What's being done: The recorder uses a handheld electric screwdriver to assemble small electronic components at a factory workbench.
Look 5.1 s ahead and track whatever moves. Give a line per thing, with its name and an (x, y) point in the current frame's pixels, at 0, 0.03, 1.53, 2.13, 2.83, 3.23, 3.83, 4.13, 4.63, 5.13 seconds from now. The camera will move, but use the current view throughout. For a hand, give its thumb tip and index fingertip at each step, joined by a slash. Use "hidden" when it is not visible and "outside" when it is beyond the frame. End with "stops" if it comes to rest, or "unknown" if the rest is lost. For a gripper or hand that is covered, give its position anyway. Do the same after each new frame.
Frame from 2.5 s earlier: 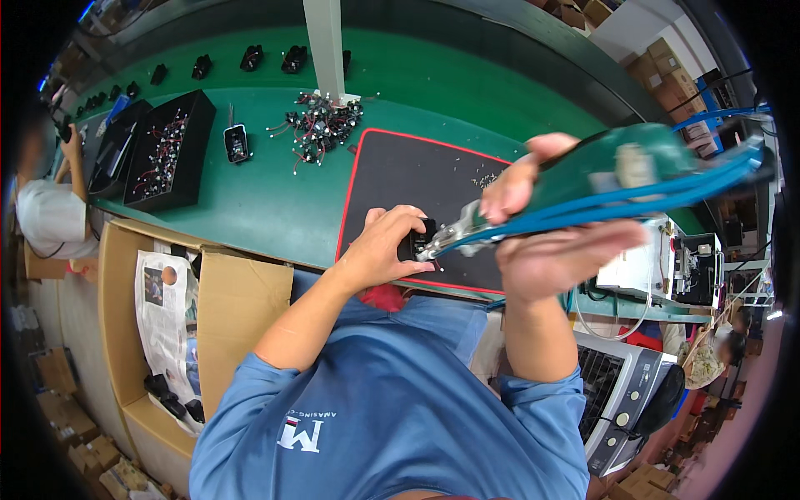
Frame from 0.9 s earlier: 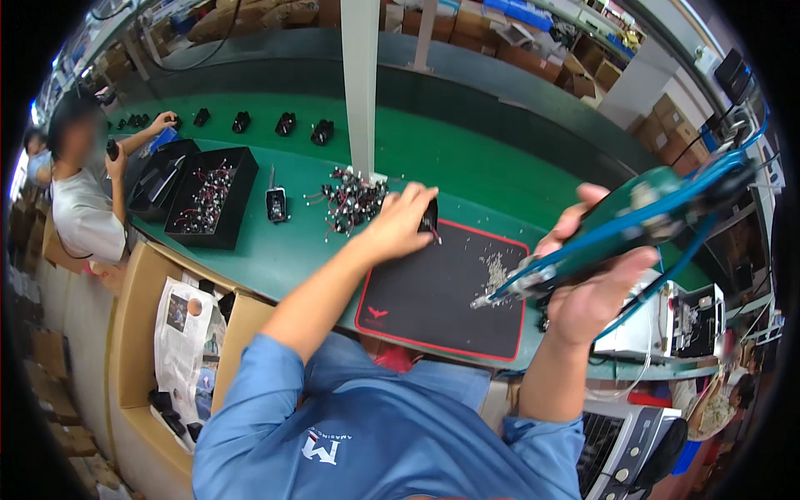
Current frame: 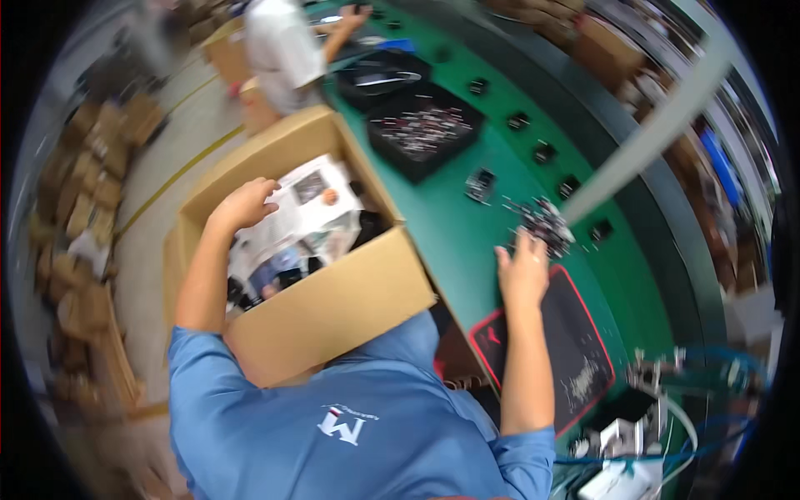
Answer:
black plastic housing: hidden hidden hidden hidden (288, 251) (295, 203) (484, 196) (479, 192) (482, 180) (508, 352)
black plastic housing: hidden hidden hidden hidden (280, 286) (293, 251) (465, 237) (461, 236) (459, 242) (459, 242)
small wired circuit board: hidden hidden (500, 278) (502, 276) (498, 282) (493, 286) (501, 265) (508, 313) (520, 371) (518, 381)
left hand: (278, 211)/(286, 189) (261, 221)/(265, 200) (318, 287)/(333, 263) (324, 283)/(332, 262) (299, 265)/(296, 237) (311, 210)/(304, 186) (492, 211)/(489, 169) (491, 211)/(487, 166) (495, 195)/(492, 164) (504, 364)/(522, 341)
right hand: (497, 246)/(509, 234) (499, 246)/(513, 236) (491, 274)/(494, 270) (495, 274)/(497, 269) (488, 280)/(490, 275) (485, 280)/(488, 275) (498, 271)/(502, 257) (499, 311)/(508, 303) (513, 368)/(530, 365) (515, 381)/(525, 376)

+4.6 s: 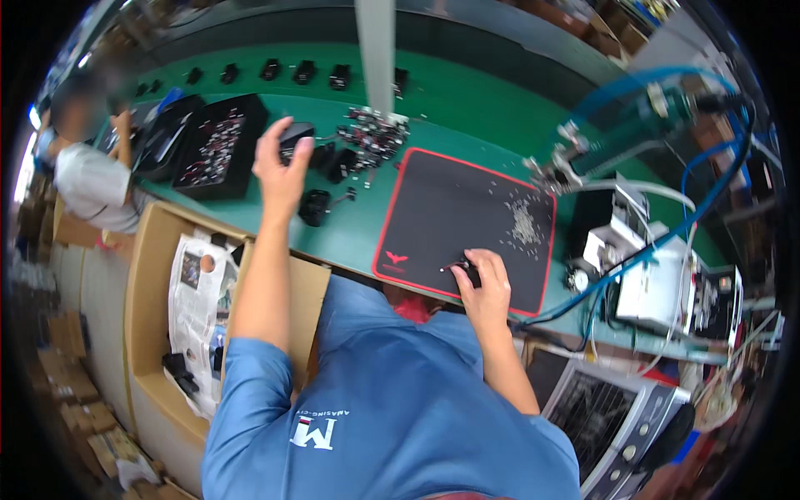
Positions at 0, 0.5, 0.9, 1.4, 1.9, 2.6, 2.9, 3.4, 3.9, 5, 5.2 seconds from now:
green electric screwdriver: (631, 135) (631, 135) (631, 135) (631, 135) (631, 135) (631, 135) (615, 186) (561, 220) (612, 212) (550, 212) (537, 210)
black plastic housing: (295, 141) (438, 260) (436, 261) (445, 262) (443, 261) (447, 257) (445, 256) stops
small wired circuit board: (465, 267) (472, 277) (470, 272) (442, 277) (442, 272) (449, 266) (446, 264) hidden hidden hidden hidden
left hand: (314, 143)/(294, 121) (442, 273)/(442, 242) (433, 300)/(449, 236) (439, 291)/(462, 243) (442, 288)/(461, 236) (447, 286)/(445, 254) (449, 284)/(441, 258) (448, 288)/(442, 261) (448, 288)/(446, 248) (449, 290)/(450, 238) (448, 289)/(450, 235)
right hand: (458, 269)/(469, 255) (469, 278)/(474, 268) (469, 276)/(474, 270) (447, 280)/(449, 271) (448, 274)/(451, 267) (616, 237)/(650, 202) (670, 223)/(590, 142) (595, 269)/(514, 189) (675, 276)/(560, 152) (580, 259)/(501, 181) (570, 252)/(491, 181)

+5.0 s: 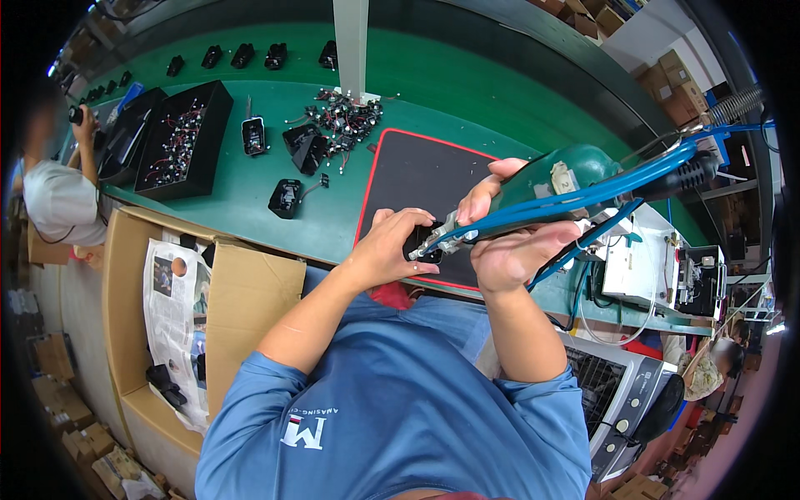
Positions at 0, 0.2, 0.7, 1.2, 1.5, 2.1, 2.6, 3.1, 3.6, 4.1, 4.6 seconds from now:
green electric screwdriver: (544, 194) (530, 192) (619, 162) (648, 124) stops
black plastic housing: (422, 242) (423, 239) (434, 95) (407, 68) stops
black plastic housing: (286, 197) (286, 197) (286, 197) (286, 197) (286, 197) (296, 192) (414, 239) (425, 234) stops
small wired circuit board: (325, 180) (325, 180) (325, 180) (325, 180) (325, 180) (323, 181) (453, 258) (469, 258) (435, 243) stops
left hand: (433, 275)/(432, 221) (432, 273)/(431, 217) (435, 121)/(435, 75) (365, 117)/(373, 78) (281, 211)/(263, 177) (309, 214)/(282, 175) (390, 238)/(420, 224) (430, 272)/(431, 203) (428, 257)/(439, 208) (425, 263)/(445, 221) (431, 264)/(438, 229)
right hand: (583, 246)/(491, 161) (573, 239)/(481, 161) (655, 216)/(628, 138) (623, 351)/(601, 367) (614, 350)/(578, 360) (327, 193)/(318, 174) (450, 259)/(453, 249) (462, 264)/(467, 259) (434, 251)/(436, 243) (433, 253)/(433, 249) (461, 262)/(459, 237)

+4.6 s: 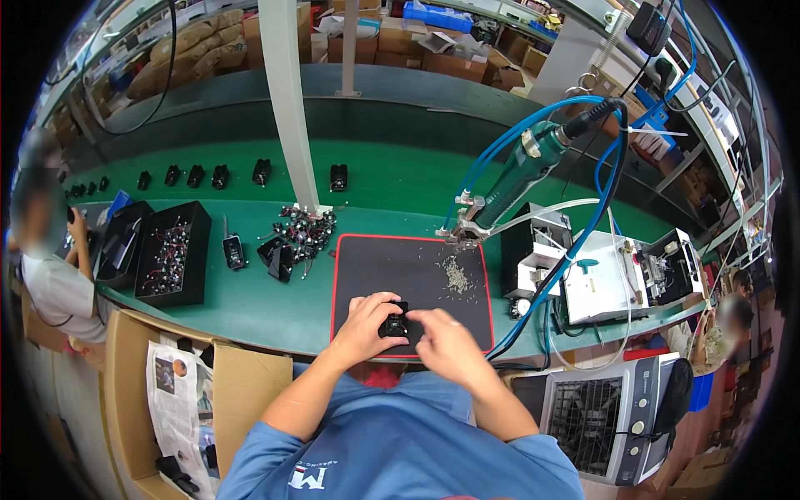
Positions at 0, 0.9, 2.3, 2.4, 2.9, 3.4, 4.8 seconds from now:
green electric screwdriver: (515, 179) (497, 252) (476, 252) (475, 252) (472, 251) (471, 253) (540, 170)
black plastic housing: (395, 321) (393, 318) (390, 322) (390, 322) (390, 321) (388, 322) (334, 193)
black plastic housing: (281, 262) (281, 262) (281, 262) (281, 262) (281, 262) (281, 262) (287, 240)
left hand: (403, 343)/(401, 311) (408, 344)/(397, 318) (410, 347)/(398, 303) (410, 347)/(398, 304) (409, 347)/(401, 295) (410, 348)/(400, 295) (311, 232)/(301, 213)
right hand: (425, 335)/(418, 314) (531, 283)/(443, 235) (502, 280)/(422, 235) (498, 280)/(422, 237) (500, 278)/(420, 238) (502, 280)/(423, 238) (398, 300)/(395, 292)

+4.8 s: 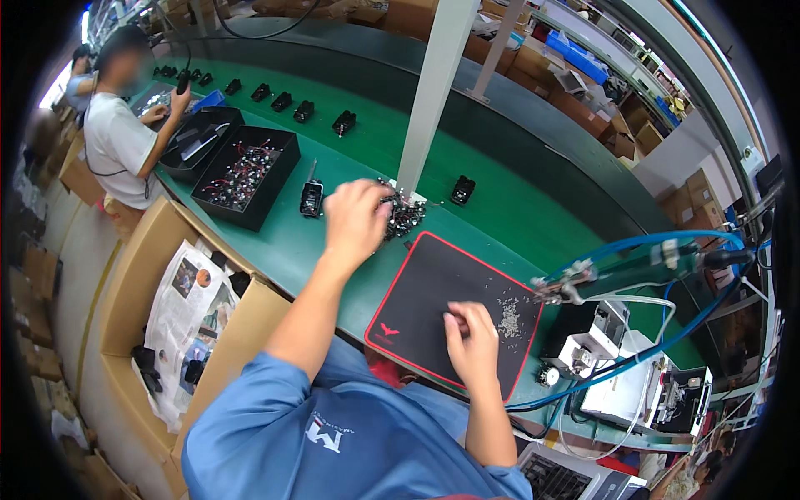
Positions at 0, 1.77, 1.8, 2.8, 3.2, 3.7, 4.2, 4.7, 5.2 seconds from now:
green electric screwdriver: (638, 269) (638, 269) (638, 269) (638, 269) (638, 269) (610, 287) (553, 312) (550, 321) (550, 308)
black plastic housing: (370, 212) (432, 326) (432, 325) (439, 331) (439, 331) (439, 331) (437, 330) (436, 329) (436, 336)
small wired circuit board: (456, 320) (459, 352) (459, 351) (438, 339) (436, 337) (437, 338) hidden hidden hidden
left hand: (395, 215)/(394, 193) (433, 359)/(435, 296) (433, 355)/(435, 295) (431, 350)/(447, 311) (434, 355)/(449, 312) (436, 357)/(435, 331) (437, 359)/(432, 336) (437, 359)/(436, 332) (437, 360)/(444, 320)
right hand: (448, 316)/(449, 308) (455, 356)/(459, 350) (455, 354)/(459, 349) (436, 342)/(441, 337) (495, 344)/(511, 324) (652, 319)/(598, 244) (576, 357)/(523, 280) (567, 361)/(512, 292) (580, 357)/(517, 271)

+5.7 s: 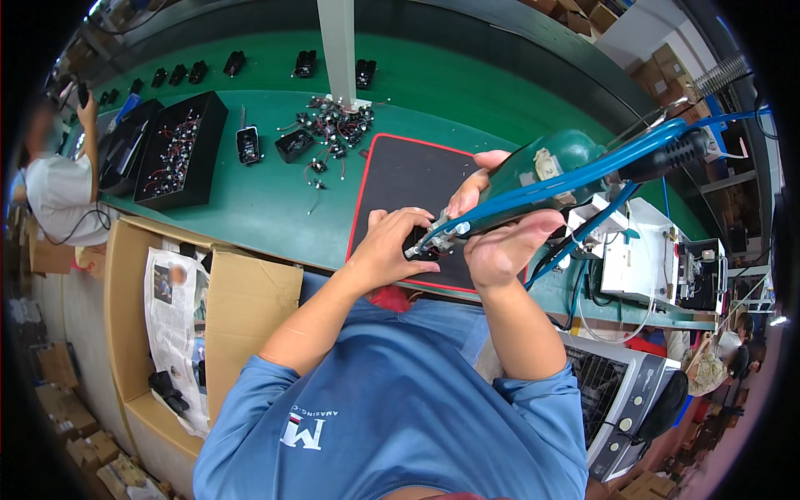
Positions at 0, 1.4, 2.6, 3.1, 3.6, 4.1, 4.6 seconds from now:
green electric screwdriver: (531, 185) (611, 116) (611, 116) (611, 116) (611, 116) (616, 150) (538, 184)
black plastic housing: (421, 242) (399, 69) stops
black plastic housing: (294, 145) (279, 130) (421, 235) (422, 240) (430, 231) (425, 224) (424, 225)
small wired circuit board: hidden hidden (455, 261) (424, 249) (428, 235) (424, 232) hidden
left hand: (434, 272)/(429, 225) (305, 132)/(304, 114) (415, 277)/(425, 212) (422, 262)/(430, 218) (426, 254)/(437, 203) (430, 254)/(424, 203) (434, 258)/(423, 233)
right hand: (567, 234)/(478, 154) (400, 220)/(391, 206) (455, 266)/(456, 259) (425, 254)/(428, 246) (435, 240)/(436, 230) (664, 170)/(589, 107) (578, 227)/(497, 144)

